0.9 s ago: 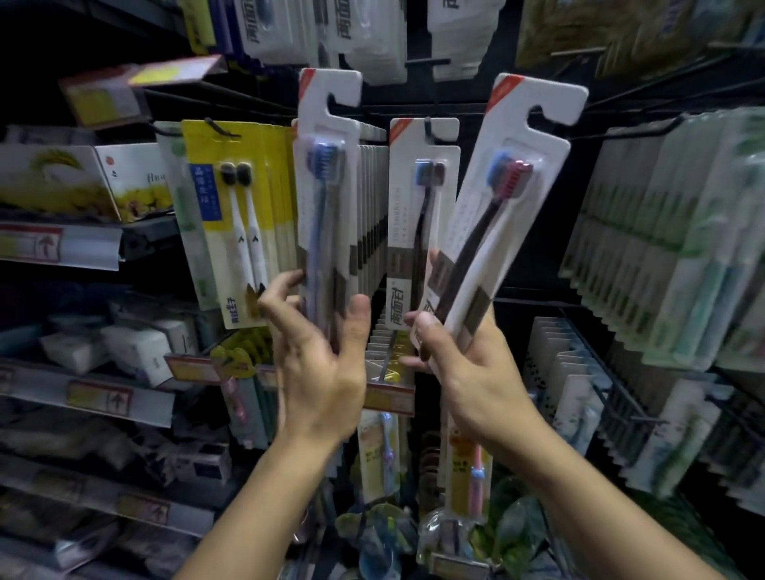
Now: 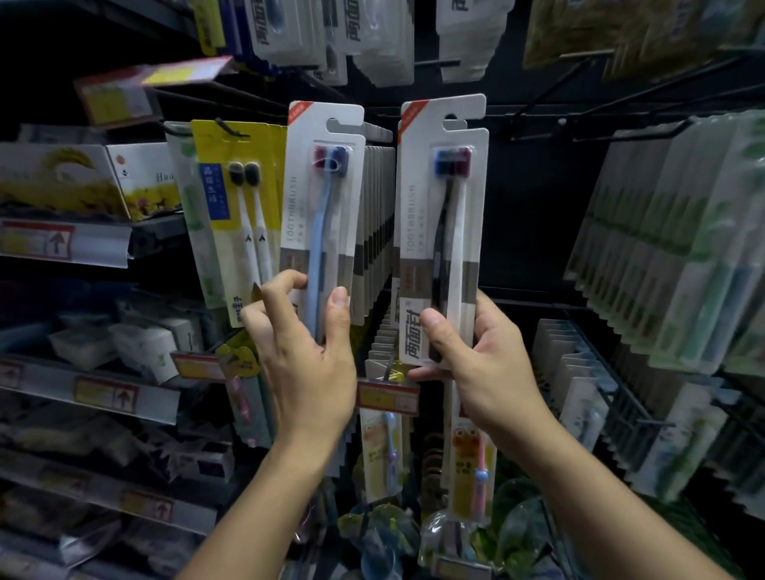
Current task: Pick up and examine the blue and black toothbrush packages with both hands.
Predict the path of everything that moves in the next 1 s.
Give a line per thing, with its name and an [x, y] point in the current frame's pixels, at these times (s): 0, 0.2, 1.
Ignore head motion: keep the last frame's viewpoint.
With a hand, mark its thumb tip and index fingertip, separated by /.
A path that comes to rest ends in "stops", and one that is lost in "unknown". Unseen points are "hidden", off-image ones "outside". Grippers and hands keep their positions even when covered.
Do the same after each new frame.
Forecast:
right hand: [429, 314]/[428, 290] [426, 311]/[423, 294] [429, 307]/[445, 299]

